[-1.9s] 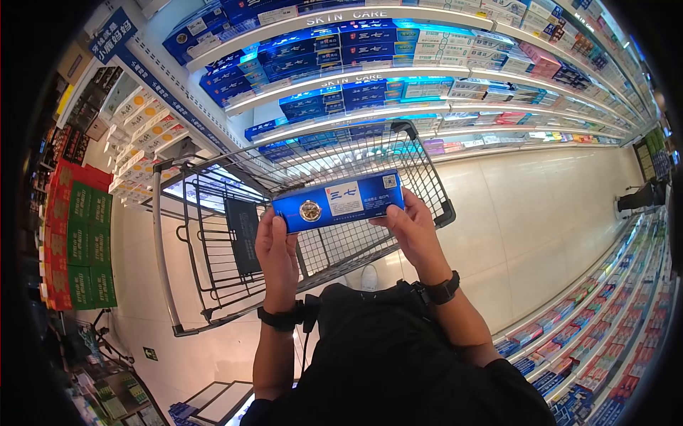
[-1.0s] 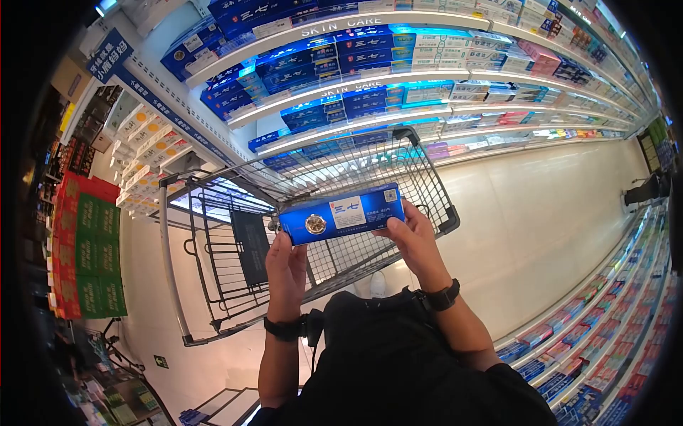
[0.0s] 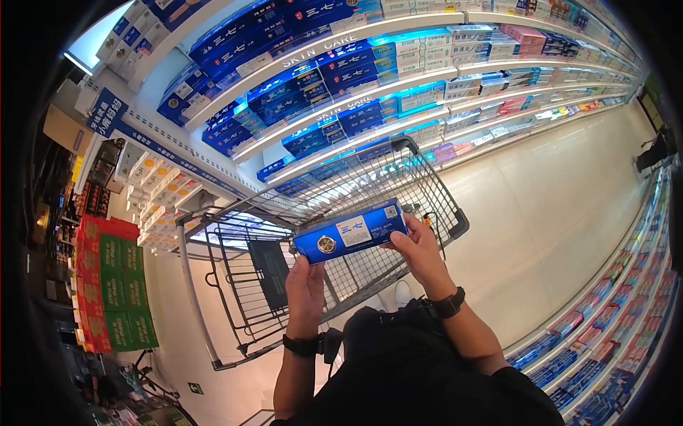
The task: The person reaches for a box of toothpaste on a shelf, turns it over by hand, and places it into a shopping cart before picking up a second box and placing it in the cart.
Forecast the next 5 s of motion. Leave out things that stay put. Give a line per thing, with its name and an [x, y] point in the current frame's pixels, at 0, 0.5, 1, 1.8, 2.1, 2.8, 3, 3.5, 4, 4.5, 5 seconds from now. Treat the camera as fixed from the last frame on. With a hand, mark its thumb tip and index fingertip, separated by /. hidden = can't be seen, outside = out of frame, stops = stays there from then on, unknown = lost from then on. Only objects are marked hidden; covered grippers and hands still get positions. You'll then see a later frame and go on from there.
blue toothpaste box: [350, 231] [347, 231] [346, 233] [351, 233] [355, 230] [302, 239] [302, 244] [312, 250] [306, 250] stops
left hand: [299, 258]/[310, 249] [299, 259]/[307, 253] [298, 261]/[307, 256] [303, 259]/[311, 256] [310, 260]/[318, 255] [270, 283]/[269, 276] [220, 283]/[219, 278] [228, 276]/[232, 277] [238, 263]/[239, 260] [269, 215]/[271, 207] [325, 209]/[324, 198]
right hand: [394, 233]/[387, 216] [390, 233]/[384, 215] [390, 234]/[383, 217] [396, 233]/[390, 218] [401, 226]/[397, 213] [303, 239]/[310, 232] [300, 245]/[309, 238] [310, 249]/[316, 243] [296, 247]/[302, 244] [284, 299]/[283, 285] [316, 316]/[312, 305]

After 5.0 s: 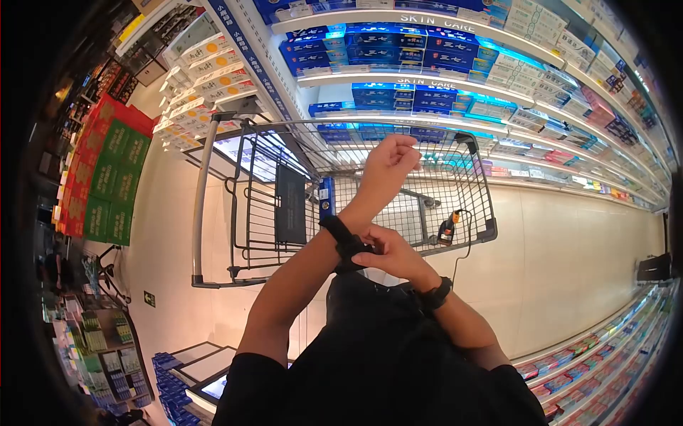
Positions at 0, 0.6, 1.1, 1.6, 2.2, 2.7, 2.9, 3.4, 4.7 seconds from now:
right hand: [356, 258]/[354, 244] [373, 253]/[372, 239] [373, 261]/[372, 249] [371, 259]/[370, 247] [378, 254]/[376, 244] [382, 251]/[379, 240] [383, 251]/[379, 240] [378, 244]/[374, 228] [380, 245]/[375, 224]

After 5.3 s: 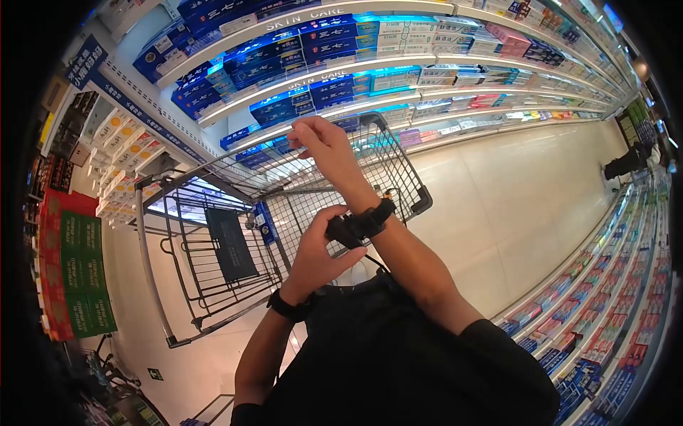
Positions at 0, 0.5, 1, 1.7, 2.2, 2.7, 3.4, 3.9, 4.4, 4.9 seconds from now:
left hand: [362, 248]/[348, 212] [354, 237]/[339, 214] [353, 236]/[340, 213] [350, 239]/[337, 216] [342, 237]/[327, 216] [343, 238]/[329, 216] [343, 236]/[328, 213] [335, 225]/[319, 203] stops
right hand: [298, 126]/[291, 127] [293, 160]/[290, 149] [307, 138]/[297, 136] [292, 147]/[291, 140] [286, 157]/[283, 149] [284, 149]/[279, 142] [272, 140]/[265, 136] [267, 137]/[263, 131] [271, 131]/[266, 127] [268, 138]/[262, 134]

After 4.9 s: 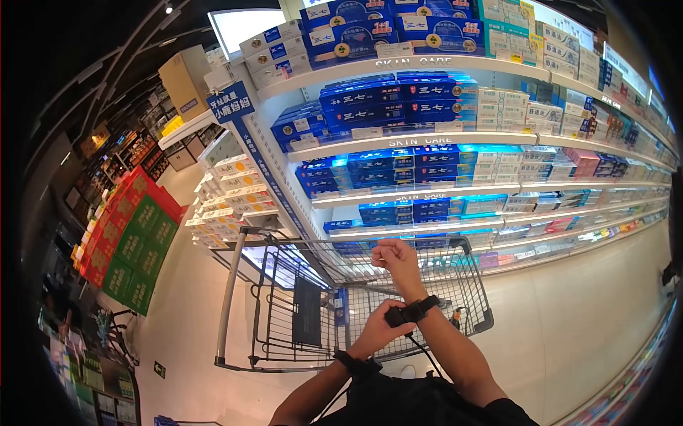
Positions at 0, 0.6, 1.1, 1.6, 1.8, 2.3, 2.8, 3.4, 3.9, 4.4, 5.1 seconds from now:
left hand: [411, 327]/[405, 308] [413, 326]/[407, 309] [411, 328]/[405, 309] [392, 330]/[385, 310] [368, 326]/[362, 304] [316, 318]/[315, 299] [305, 313]/[306, 294] [274, 294]/[272, 282] [291, 299]/[293, 293] [304, 287]/[303, 286] [331, 278]/[327, 284]
right hand: [383, 247]/[378, 242] [385, 241]/[381, 237] [378, 247]/[374, 243] [347, 261]/[347, 255] [324, 256]/[323, 251] [291, 241]/[289, 237] [287, 240]/[286, 237] [273, 267]/[276, 262] [276, 292]/[282, 288] [284, 303]/[291, 302] [296, 337]/[297, 336]

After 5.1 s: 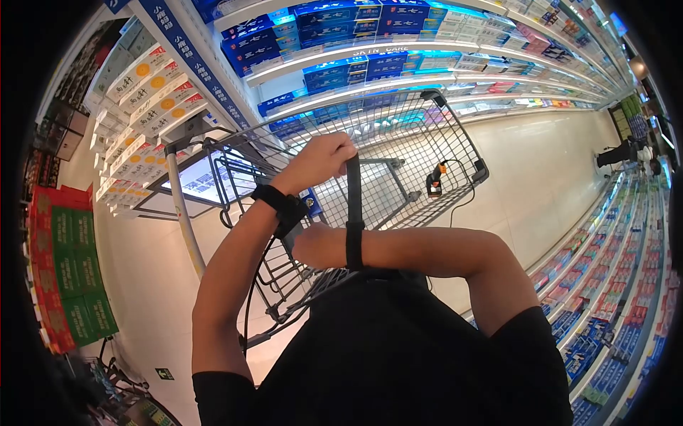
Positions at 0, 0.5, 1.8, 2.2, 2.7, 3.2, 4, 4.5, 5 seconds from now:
left hand: [354, 150]/[346, 161] [357, 177]/[357, 184] [360, 216]/[368, 200] [363, 200]/[342, 178] [363, 202]/[346, 177] [354, 194]/[336, 172] [350, 189]/[331, 169] [354, 191]/[321, 152] [363, 209]/[341, 172]
right hand: [316, 252]/[316, 251] [303, 241]/[298, 238] [315, 232]/[314, 226] [290, 162]/[294, 148] [288, 136]/[291, 123] [281, 114]/[282, 108] [280, 99]/[276, 93] [270, 86]/[268, 79] [253, 110]/[252, 102]

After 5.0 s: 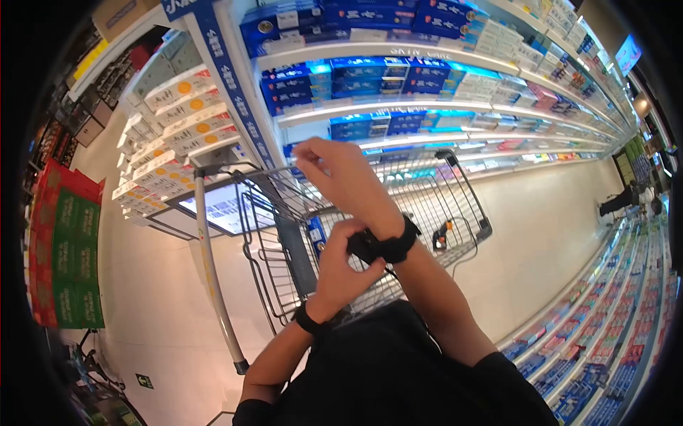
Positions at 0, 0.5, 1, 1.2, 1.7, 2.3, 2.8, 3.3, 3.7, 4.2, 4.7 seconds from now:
left hand: [383, 260]/[368, 226] [371, 257]/[354, 216] [268, 390]/[268, 398] unknown
right hand: [303, 163]/[301, 155] [287, 159]/[280, 148] [361, 209]/[359, 195] [368, 226]/[366, 214] [373, 236]/[371, 224] [313, 66]/[306, 48] [287, 26]/[280, 12] stops

